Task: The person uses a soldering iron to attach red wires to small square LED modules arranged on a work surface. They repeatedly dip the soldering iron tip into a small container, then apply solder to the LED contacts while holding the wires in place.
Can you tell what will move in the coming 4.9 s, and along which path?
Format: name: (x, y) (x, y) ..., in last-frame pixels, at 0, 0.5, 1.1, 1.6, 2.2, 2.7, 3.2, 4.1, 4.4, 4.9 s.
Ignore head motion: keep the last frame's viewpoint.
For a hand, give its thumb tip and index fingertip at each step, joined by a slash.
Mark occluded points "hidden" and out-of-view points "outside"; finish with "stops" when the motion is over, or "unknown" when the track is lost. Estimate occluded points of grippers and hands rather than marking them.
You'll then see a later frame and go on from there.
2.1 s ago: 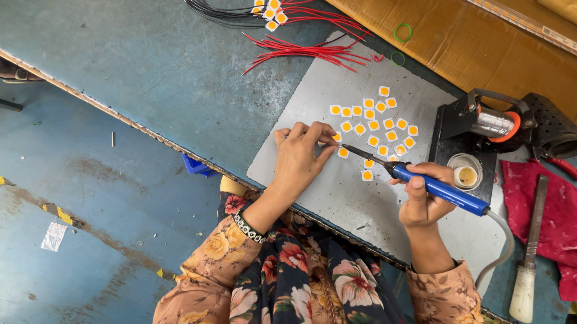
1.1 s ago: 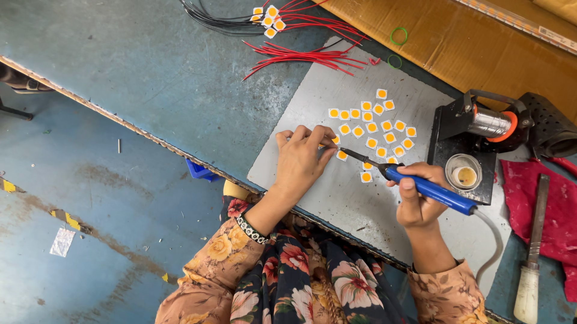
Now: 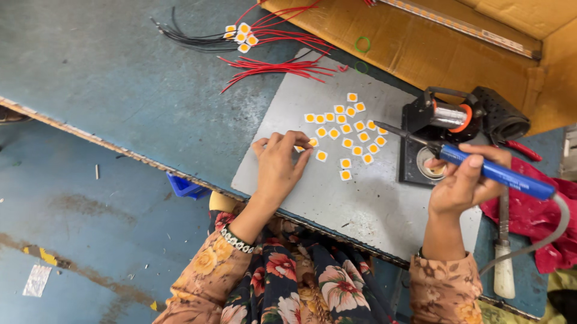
blue soldering iron: (469, 161) (506, 188) (487, 179) (488, 180) (538, 195) (503, 184) (464, 154) (447, 153) (459, 156) (435, 133)
right hand: (479, 159)/(466, 154) (507, 192)/(493, 187) (488, 183)/(483, 180) (492, 185)/(486, 181) (555, 210)/(554, 196) (513, 197)/(502, 184) (452, 162)/(447, 159) (435, 163)/(435, 157) (450, 168)/(450, 159) (430, 140)/(430, 140)

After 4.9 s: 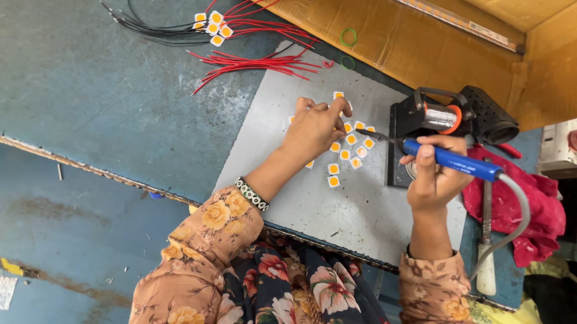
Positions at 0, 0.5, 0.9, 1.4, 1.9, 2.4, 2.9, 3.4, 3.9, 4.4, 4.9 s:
blue soldering iron: (433, 154) (418, 153) (413, 152) (420, 153) (517, 193) outside (556, 220) (557, 182) stops
left hand: (344, 135)/(346, 114) (344, 132)/(346, 113) (344, 131)/(347, 112) (338, 112)/(336, 94) (336, 111)/(334, 94) (373, 113)/(370, 94) (395, 112)/(386, 98) (261, 216)/(261, 209) (257, 219)/(266, 205) (250, 191)/(268, 174) (208, 189)/(259, 153)
right hand: (425, 149)/(425, 147) (412, 152)/(413, 145) (406, 152)/(408, 146) (415, 155)/(416, 146) (533, 207)/(541, 193) outside (531, 204)/(538, 199) (503, 189)/(523, 183) (483, 257)/(490, 240) (438, 228)/(444, 216) (418, 222)/(420, 210)

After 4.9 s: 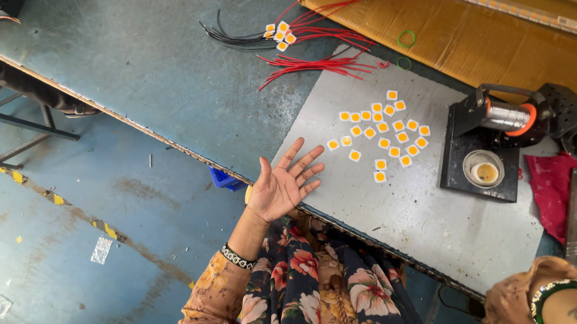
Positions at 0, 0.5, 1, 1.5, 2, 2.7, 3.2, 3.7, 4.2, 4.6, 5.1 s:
loose bunch of red wires: (313, 65) (313, 65) (313, 65) (296, 88) (263, 121) (258, 126) (254, 123) stops
single black wire: (338, 53) (338, 53) (338, 53) hidden hidden hidden (288, 47) (353, 73) (328, 77) stops
single curved red wire: hidden hidden hidden (362, 64) (348, 93) (337, 102) (337, 102) (337, 102) (336, 106) (321, 78) (256, 99)
left hand: (258, 158)/(301, 140) (253, 159)/(298, 139) (321, 90)/(321, 66) (304, 93)/(300, 88) (269, 123)/(270, 117) (285, 125)/(284, 121) (285, 33)/(288, 37) (358, 79)/(357, 74) (328, 94)/(334, 90) (292, 49)/(293, 46) (221, 103)/(219, 98)
right hand: (450, 220)/(453, 209) (438, 226)/(438, 216) (432, 235)/(434, 226) (441, 220)/(440, 216) (439, 217)/(436, 214) (440, 215)/(437, 212) (438, 215)/(435, 213) (437, 218)/(434, 216) (433, 219)/(431, 216) (441, 218)/(439, 214) (438, 217)/(435, 215)

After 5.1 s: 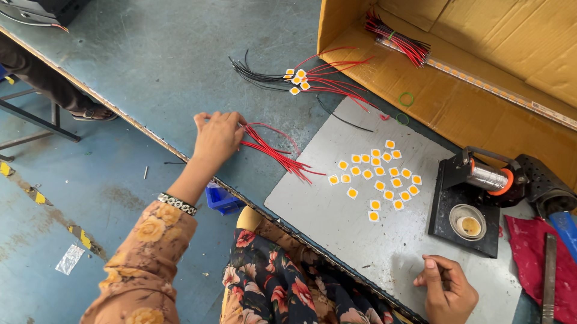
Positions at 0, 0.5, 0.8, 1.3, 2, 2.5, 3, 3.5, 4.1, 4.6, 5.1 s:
loose bunch of red wires: (261, 148) (273, 152) (273, 153) (273, 152) (279, 127) (354, 168) (378, 216) (376, 216) (412, 195) (401, 184) (442, 180)
left hand: (243, 128)/(241, 124) (276, 160)/(288, 146) (275, 150)/(273, 147) (274, 156)/(272, 149) (285, 131)/(279, 124) (356, 172)/(356, 174) (369, 224)/(373, 218) (363, 224)/(368, 238) (356, 234)/(377, 236) (345, 234)/(350, 240) (379, 215)/(385, 175)
right hand: (431, 261)/(427, 259) (427, 260)/(424, 257) (433, 259)/(430, 257) (435, 261)/(432, 258) (436, 261)/(433, 260) (391, 241)/(384, 222) (384, 214)/(359, 205) (380, 213)/(352, 212) (421, 189)/(398, 198) (391, 183)/(382, 194) (437, 208)/(434, 202)

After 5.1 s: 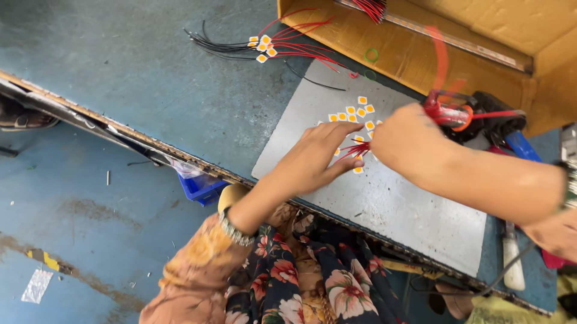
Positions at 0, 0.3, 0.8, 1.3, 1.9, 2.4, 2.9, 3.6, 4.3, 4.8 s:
loose bunch of red wires: (406, 126) (378, 133) (375, 142) (352, 127) (401, 145) (434, 162) (421, 178) (415, 175) (287, 166) (261, 141)
left hand: (358, 167)/(356, 129) (360, 162)/(375, 141) (363, 166)/(374, 161) (362, 130)/(365, 141) (378, 163)/(371, 157) (374, 176)/(377, 149) (324, 156)/(325, 151) (328, 155)/(327, 147) (290, 174)/(275, 167) (246, 142)/(239, 148)
right hand: (406, 153)/(402, 149) (393, 157)/(391, 151) (388, 162)/(391, 158) (421, 152)/(491, 70) (414, 122)/(380, 138) (442, 138)/(427, 171) (411, 159)/(409, 179) (401, 157)/(404, 178) (292, 170)/(299, 166) (278, 148)/(281, 146)

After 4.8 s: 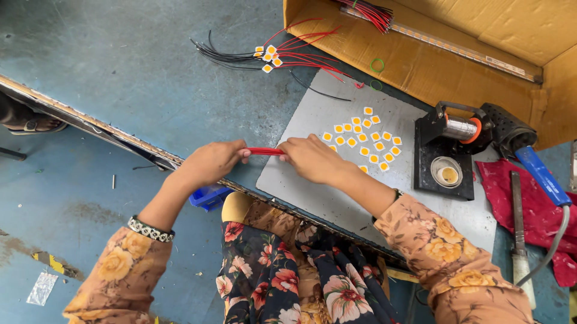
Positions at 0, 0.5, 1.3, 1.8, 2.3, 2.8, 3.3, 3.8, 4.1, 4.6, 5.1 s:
loose bunch of red wires: (263, 151) (245, 136) (255, 133) stops
rubber-banded bundle of red and black wires: hidden hidden (350, 3) outside (390, 89) (375, 202) (386, 229) (386, 221) (381, 218) (378, 216) (384, 215)
left hand: (248, 152)/(241, 158) (237, 131)/(228, 128) (201, 92)/(203, 91) (196, 83)/(197, 82) (177, 80)/(187, 77) (349, 185)/(347, 157) (368, 202)/(369, 188) (369, 188)/(371, 167) (362, 180)/(369, 162) (361, 186)/(363, 162) (358, 214)/(358, 205)
right hand: (280, 159)/(283, 156) (287, 136)/(289, 118) (356, 6)/outside outside (406, 88)/(386, 79) (382, 193)/(364, 180) (383, 220)/(371, 201) (384, 215)/(370, 203) (382, 213)/(364, 204) (375, 214)/(362, 203) (380, 212)/(369, 201)

